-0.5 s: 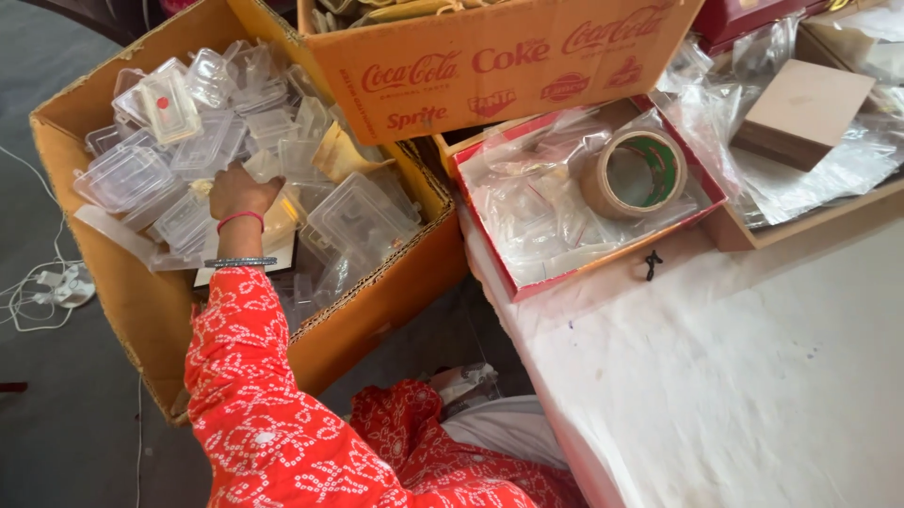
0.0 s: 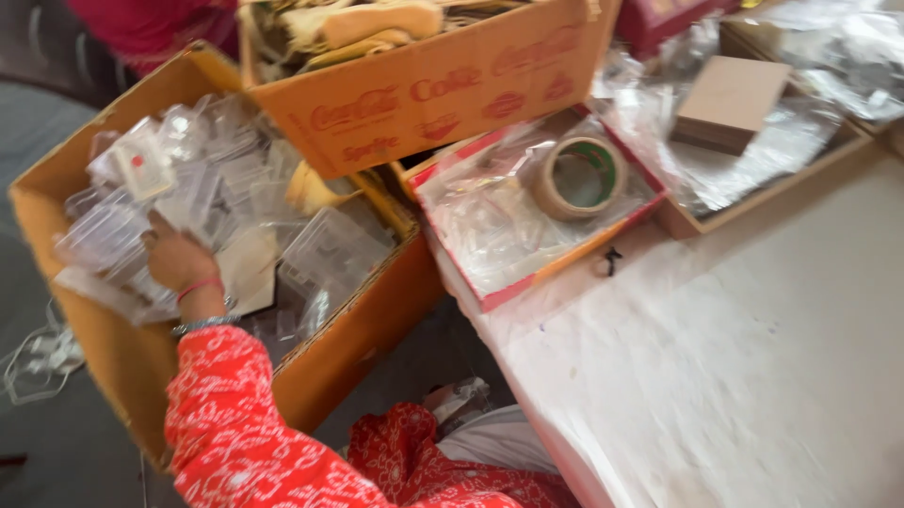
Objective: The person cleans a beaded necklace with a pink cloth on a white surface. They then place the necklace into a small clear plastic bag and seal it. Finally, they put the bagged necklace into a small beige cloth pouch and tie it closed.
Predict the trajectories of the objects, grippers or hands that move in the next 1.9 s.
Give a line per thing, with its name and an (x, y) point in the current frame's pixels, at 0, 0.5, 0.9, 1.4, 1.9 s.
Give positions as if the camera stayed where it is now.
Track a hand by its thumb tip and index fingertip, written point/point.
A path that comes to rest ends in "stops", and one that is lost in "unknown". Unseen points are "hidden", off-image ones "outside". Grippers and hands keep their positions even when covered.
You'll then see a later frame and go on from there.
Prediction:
clear plastic box with red dot: (143, 167) (514, 276) outside outside outside
left hand: (182, 226)/(143, 214) (460, 144)/(463, 116) outside outside (879, 450)/outside

